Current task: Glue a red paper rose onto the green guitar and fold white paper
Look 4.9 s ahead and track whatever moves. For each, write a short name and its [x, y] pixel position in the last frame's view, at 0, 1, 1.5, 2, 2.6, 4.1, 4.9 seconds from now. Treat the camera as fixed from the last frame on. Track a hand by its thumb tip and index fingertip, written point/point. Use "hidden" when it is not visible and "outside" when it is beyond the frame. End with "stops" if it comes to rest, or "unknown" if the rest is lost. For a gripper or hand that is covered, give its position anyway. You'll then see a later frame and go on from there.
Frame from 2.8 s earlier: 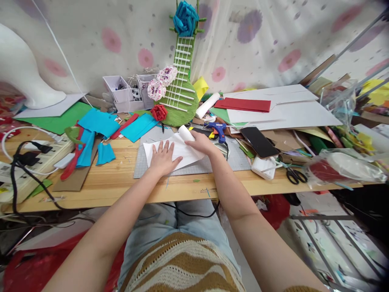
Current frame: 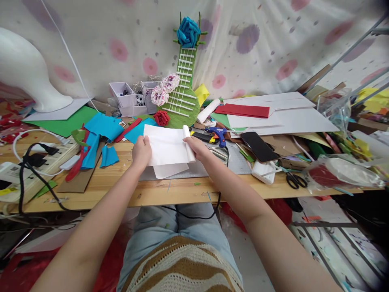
white paper roll: hidden [189, 141] [198, 148] stops
white paper sheet: [166, 146] [147, 134] [165, 155] [167, 160] stops
red paper rose: [162, 118] [162, 118] [162, 118] [162, 118] [162, 118] [164, 111] [164, 108]
blue hot glue gun: [219, 134] [219, 134] [219, 134] [219, 134] [219, 134] [219, 134] [223, 124]
left hand: [146, 137]/[148, 143] [136, 118]/[142, 124] [152, 148]/[153, 152] [154, 153]/[151, 158] [155, 154]/[150, 156] [162, 125]/[152, 116] [164, 122]/[149, 113]

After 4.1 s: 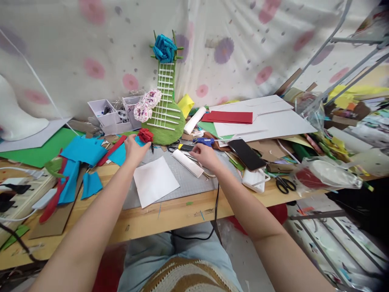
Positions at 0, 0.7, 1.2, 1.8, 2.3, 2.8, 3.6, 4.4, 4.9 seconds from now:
red paper rose: [145, 135] [144, 133] [146, 135] [146, 135] [145, 150] [134, 147] [127, 158] stops
green paper guitar: [166, 109] [166, 109] [166, 109] [166, 108] [164, 119] stops
blue hot glue gun: [206, 143] [211, 136] [192, 123] [189, 116] [192, 119] [193, 121] [159, 144] [158, 142] [161, 142]
left hand: [149, 143]/[137, 135] [151, 139]/[133, 132] [141, 129]/[133, 126] [144, 124]/[147, 126] [151, 146]/[140, 138] [148, 156]/[131, 142] [142, 165]/[126, 145] [143, 164]/[131, 145] [143, 164]/[131, 144]
right hand: [191, 153]/[195, 154] [210, 145]/[213, 142] [188, 136]/[189, 131] [184, 130]/[186, 125] [187, 132]/[188, 128] [187, 133]/[191, 126] [156, 150]/[163, 152] [155, 149]/[160, 149] [159, 148]/[164, 148]

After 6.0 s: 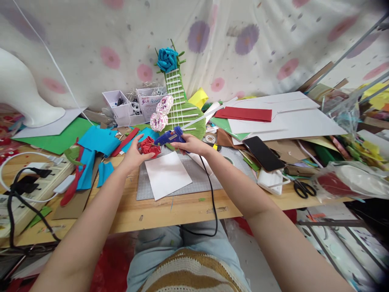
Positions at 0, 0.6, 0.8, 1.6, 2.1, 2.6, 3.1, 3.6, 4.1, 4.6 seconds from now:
red paper rose: [150, 148] [148, 148] [147, 149] [146, 149] [152, 141] [152, 142] [154, 142] [155, 142] [164, 140] [166, 140]
blue hot glue gun: [171, 137] [171, 136] [170, 138] [172, 136] [208, 128] [224, 135] stops
left hand: [155, 154]/[144, 134] [155, 155]/[144, 136] [154, 155]/[143, 136] [153, 154]/[142, 136] [161, 147]/[147, 132] [162, 148]/[148, 133] [162, 148]/[149, 133] [164, 149]/[147, 132] [168, 149]/[159, 129] [172, 149]/[166, 131]
right hand: [170, 144]/[174, 146] [169, 142]/[173, 143] [168, 144]/[172, 145] [170, 142]/[174, 142] [206, 133]/[204, 135] [220, 139]/[223, 139] [219, 139]/[223, 139] [215, 146]/[223, 148] [177, 136]/[181, 135] [192, 130]/[195, 131]

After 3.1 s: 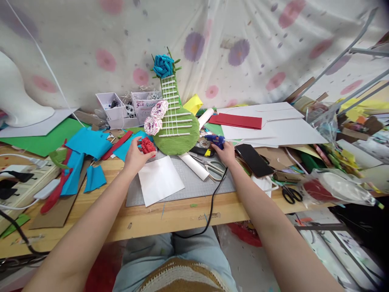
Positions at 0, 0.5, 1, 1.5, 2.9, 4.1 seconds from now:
red paper rose: [147, 146] [148, 147] [157, 144] [160, 144] stops
left hand: [156, 153]/[142, 137] [157, 153]/[141, 136] [162, 154]/[153, 134] [166, 154]/[160, 136] [166, 142]/[152, 137] [165, 147]/[160, 139]
right hand: [212, 145]/[217, 145] [208, 152]/[216, 154] [171, 141]/[175, 140] [186, 136]/[189, 136] [195, 136]/[200, 133] [194, 133]/[195, 131]

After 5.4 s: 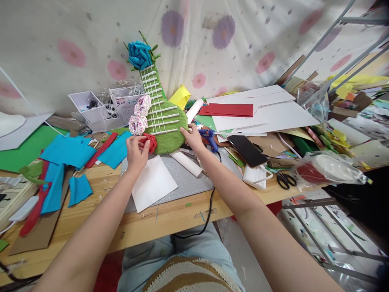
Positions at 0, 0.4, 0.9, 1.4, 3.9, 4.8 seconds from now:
red paper rose: [149, 144] [148, 145] [135, 160] [138, 158] [145, 129] [143, 131]
green paper guitar: [160, 113] [159, 115] [136, 112] [142, 119] [151, 94] [152, 103]
left hand: [147, 142]/[144, 138] [116, 141]/[114, 136] [147, 145]/[139, 126] [143, 149]/[129, 130] [111, 155]/[108, 149] [143, 177]/[134, 167]
right hand: [180, 128]/[184, 126] [182, 128]/[184, 128] [174, 131]/[175, 130] [173, 134]/[174, 133] [174, 115]/[177, 111] [165, 172]/[165, 156]

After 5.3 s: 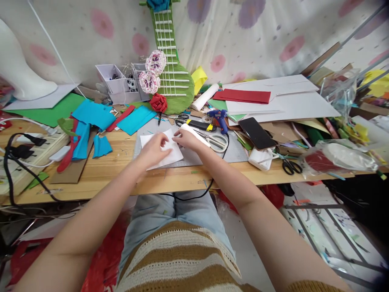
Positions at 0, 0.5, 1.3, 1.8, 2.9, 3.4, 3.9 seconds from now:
white paper roll: [196, 135] [196, 135] [196, 135] [196, 135] [182, 128] [179, 132] [186, 131]
white paper sheet: hidden hidden hidden hidden [172, 132] [159, 131] [159, 130]
left hand: [170, 149]/[167, 142] [179, 162]/[172, 152] [176, 152]/[172, 155] [175, 152]/[172, 155] [177, 123]/[174, 126] unknown
right hand: [173, 139]/[175, 138] [171, 144]/[172, 135] [174, 144]/[173, 137] [176, 142]/[178, 136] [181, 123]/[181, 123] [175, 123]/[172, 126] [178, 127]/[176, 127]

